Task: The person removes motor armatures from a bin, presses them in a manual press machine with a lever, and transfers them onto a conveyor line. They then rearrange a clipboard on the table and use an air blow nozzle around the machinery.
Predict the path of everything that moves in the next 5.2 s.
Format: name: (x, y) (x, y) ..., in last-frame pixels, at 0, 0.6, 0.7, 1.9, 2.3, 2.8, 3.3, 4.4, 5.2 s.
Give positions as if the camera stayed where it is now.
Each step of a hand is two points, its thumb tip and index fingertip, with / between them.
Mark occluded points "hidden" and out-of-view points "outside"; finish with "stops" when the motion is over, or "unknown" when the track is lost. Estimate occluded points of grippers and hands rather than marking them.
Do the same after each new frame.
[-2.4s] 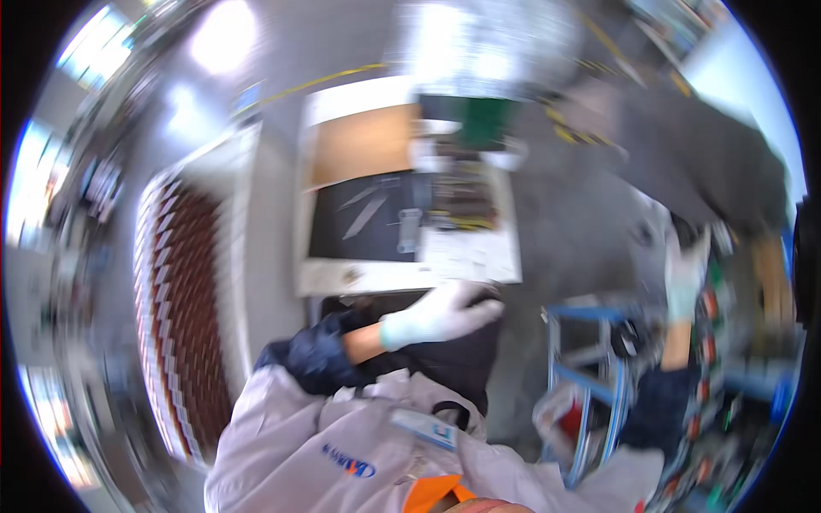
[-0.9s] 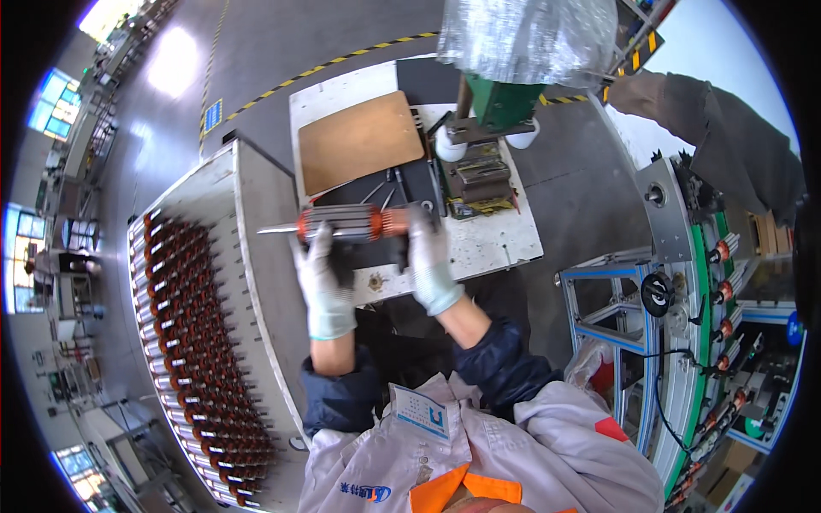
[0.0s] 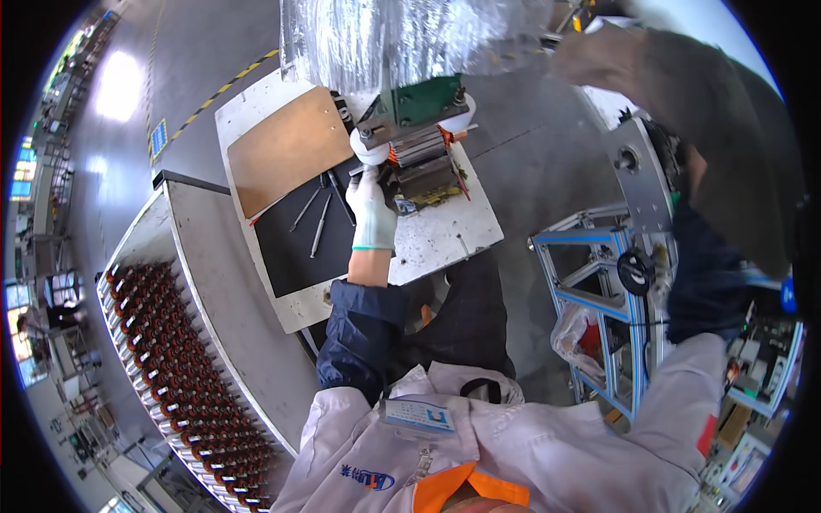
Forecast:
copper-wound motor armature: (417, 150) (426, 144) (425, 146) (412, 148) (413, 150) (411, 145) (420, 144) (432, 142) (487, 276)
cloth-wrapped press lever: (693, 109) (535, 185) (532, 186) (522, 188) (518, 186) (529, 186) (528, 186) (538, 186) (690, 169)
left hand: (370, 164)/(375, 163) (365, 157)/(376, 154) (363, 158)/(374, 154) (349, 157)/(359, 151) (353, 155)/(363, 151) (350, 155)/(361, 155) (357, 155)/(366, 154) (362, 149)/(379, 147) (444, 207)/(465, 223)
right hand: (564, 74)/(561, 83) (513, 216)/(558, 172) (514, 215)/(556, 172) (511, 212)/(548, 172) (513, 211)/(549, 173) (516, 212)/(551, 173) (514, 209)/(551, 170) (520, 209)/(562, 170) (499, 246)/(479, 268)

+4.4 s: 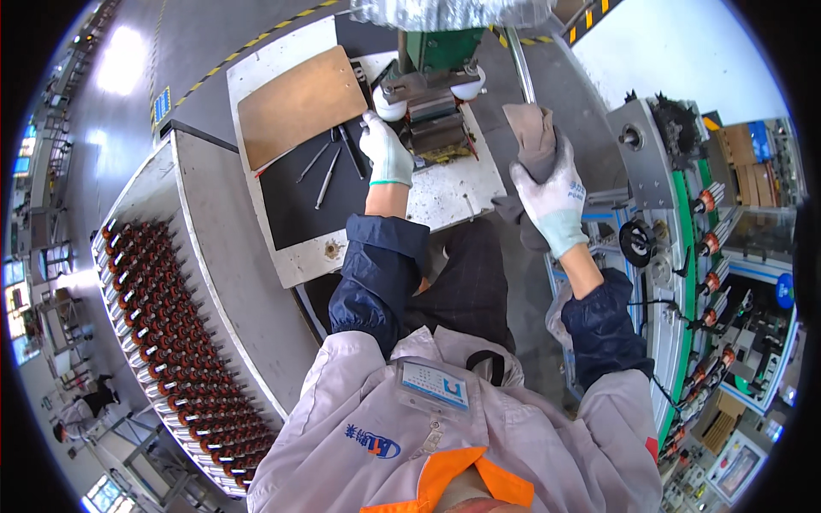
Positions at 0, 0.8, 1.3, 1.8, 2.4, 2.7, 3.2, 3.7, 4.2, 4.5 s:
copper-wound motor armature: (431, 109) (513, 241) (720, 157) hidden hidden hidden (696, 147) (701, 161) (707, 181) (707, 181)
cloth-wrapped press lever: (536, 145) (709, 57) stops
left hand: (362, 110)/(379, 110) (445, 160)/(465, 178) (476, 182)/(486, 191) (476, 206)/(480, 202) (470, 202)/(478, 204) (466, 208)/(475, 213) (471, 204)/(478, 209) (449, 208)/(457, 212) (244, 286)/(256, 272) (231, 384)/(233, 382)
right hand: (519, 164)/(560, 130) (499, 197)/(479, 220) (728, 138)/(727, 145) (710, 145)/(705, 149) (700, 142)/(693, 147) (693, 133)/(701, 145) (690, 130)/(696, 133) (680, 120)/(699, 123) (446, 258)/(450, 229) (468, 290)/(473, 275)

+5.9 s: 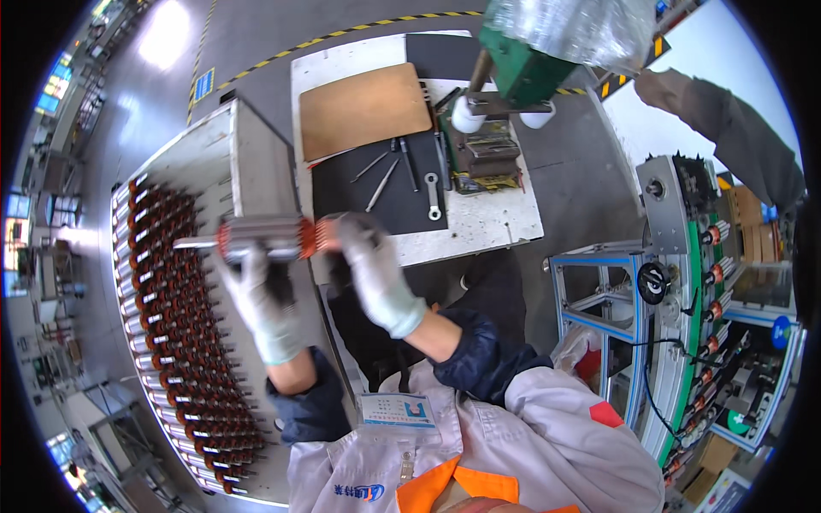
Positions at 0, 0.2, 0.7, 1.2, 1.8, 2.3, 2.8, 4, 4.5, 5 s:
copper-wound motor armature: (267, 239) (439, 182) (488, 142) (491, 135) (488, 142) (488, 140) (484, 138) (480, 141) (483, 139) (470, 132)
cloth-wrapped press lever: (731, 132) (731, 132) (731, 132) (710, 180) (585, 180) (582, 183) (582, 186) (575, 188) (578, 186) (624, 189)
left hand: (253, 248)/(232, 225) (394, 180)/(393, 170) (446, 144)/(446, 144) (443, 133)/(446, 136) (435, 132)/(440, 131) (432, 130)/(440, 134) (431, 130)/(437, 130) (427, 130)/(433, 129) (428, 128)/(435, 131) (423, 126)/(439, 123)
right hand: (353, 229)/(337, 225) (501, 167)/(479, 177) (535, 128)/(525, 141) (689, 141)/(660, 138) (568, 195)/(598, 175) (567, 195)/(598, 175) (569, 199)/(598, 179) (569, 198)/(597, 178) (569, 197)/(597, 176) (645, 179)/(671, 146)

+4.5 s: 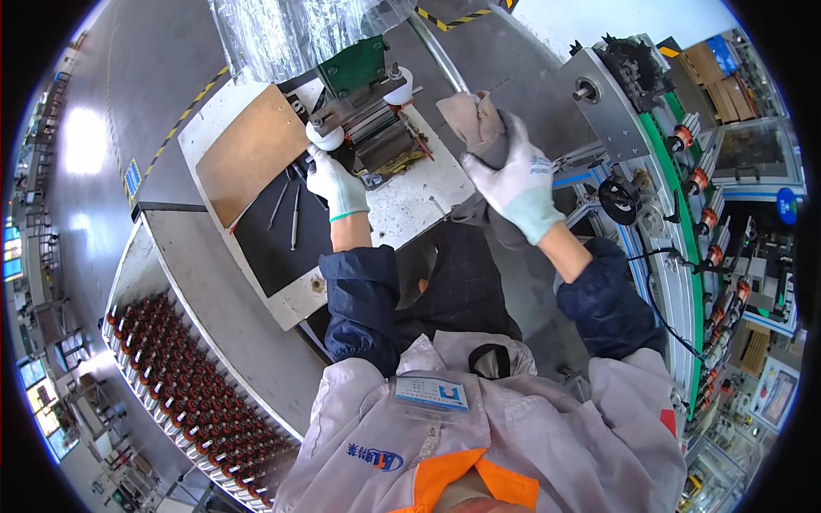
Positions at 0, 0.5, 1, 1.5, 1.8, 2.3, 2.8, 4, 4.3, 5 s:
copper-wound motor armature: (369, 124) (360, 122) (471, 233) (676, 88) (645, 89) hidden hidden hidden hidden hidden
copper-wound motor armature: hidden hidden hidden hidden hidden hidden (371, 445) (325, 403) (302, 367) (237, 426)
copper-wound motor armature: hidden hidden hidden hidden hidden hidden (363, 433) (318, 388) (292, 351) (248, 402)
copper-wound motor armature: hidden hidden hidden hidden hidden hidden (351, 423) (306, 376) (279, 338) (237, 391)
cloth-wrapped press lever: (482, 132) (526, 120) outside outside outside outside hidden hidden hidden hidden
left hand: (308, 145)/(319, 142) (307, 143)/(322, 130) (385, 175)/(410, 185) (431, 215)/(443, 217) (421, 244)/(432, 245) (313, 330)/(308, 321) (352, 429)/(357, 440) (303, 382)/(315, 393) (283, 353)/(294, 363) (235, 425)/(211, 436)
right hand: (468, 155)/(496, 114) (525, 115)/(562, 42) (451, 234)/(436, 169) (689, 63)/(697, 78) (655, 71)/(664, 81) (493, 106)/(493, 61) (393, 189)/(362, 160) (256, 375)/(253, 361) (256, 381)/(254, 368) (245, 397)/(243, 370)

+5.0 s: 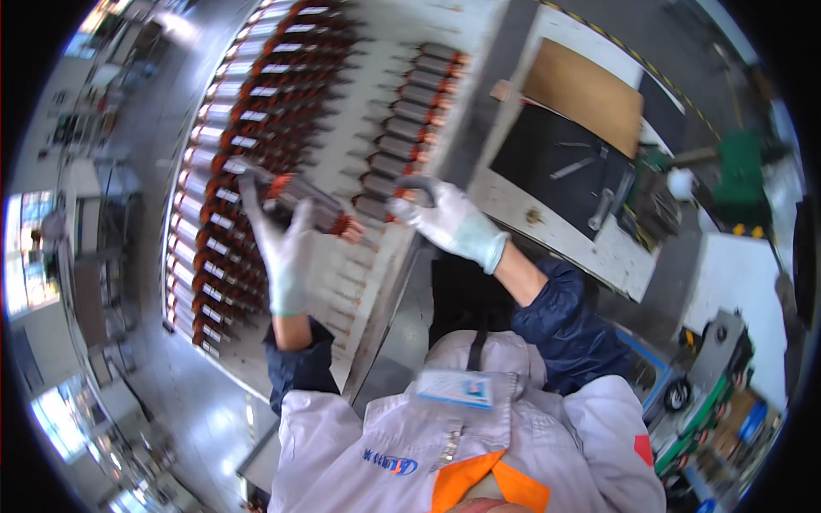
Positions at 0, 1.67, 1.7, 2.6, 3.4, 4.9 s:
copper-wound motor armature: (309, 205) (650, 189) stops
cloth-wrapped press lever: hidden (736, 331) (729, 322) (702, 292) (701, 291) (699, 283)
left hand: (311, 202)/(260, 175) (625, 158)/(626, 164) (626, 160)/(627, 165) (623, 156)/(622, 163) stops
right hand: (399, 202)/(409, 178) (727, 328)/(751, 315) (720, 323)/(743, 313) (686, 294)/(708, 296) (686, 293)/(710, 293) (684, 286)/(710, 290)

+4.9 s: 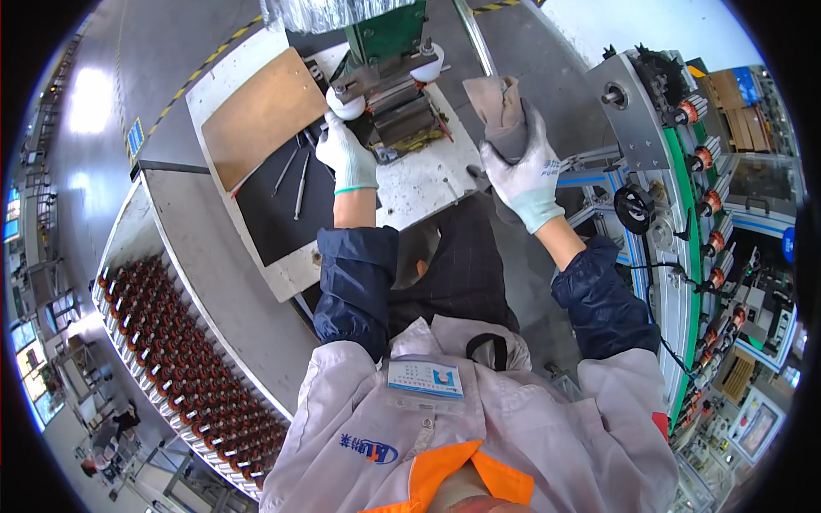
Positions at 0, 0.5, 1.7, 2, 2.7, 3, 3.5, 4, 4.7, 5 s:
copper-wound motor armature: (393, 97) (400, 90) (633, 158) (683, 80) hidden hidden hidden hidden hidden hidden
cloth-wrapped press lever: (504, 121) (508, 111) (679, 23) stops
large white bin cart: (196, 337) (196, 337) (196, 337) (196, 337) (196, 337) (192, 397) (236, 420) (238, 409) (208, 384) (214, 365)
left hand: (332, 111)/(345, 113) (326, 110)/(346, 109) (443, 192)/(453, 200) (406, 228)/(414, 231) (364, 250)/(372, 251) (273, 307)/(243, 304) (259, 339)/(246, 341) (277, 341)/(259, 339) (284, 358)/(268, 356) (277, 366)/(280, 360)
right hand: (494, 143)/(531, 105) (489, 138)/(526, 101) (631, 134)/(628, 133) (694, 59)/(706, 78) (624, 43)/(636, 35) (491, 114)/(483, 76) (224, 330)/(217, 300) (235, 317)/(238, 303) (250, 331)/(249, 317) (262, 339)/(259, 322)

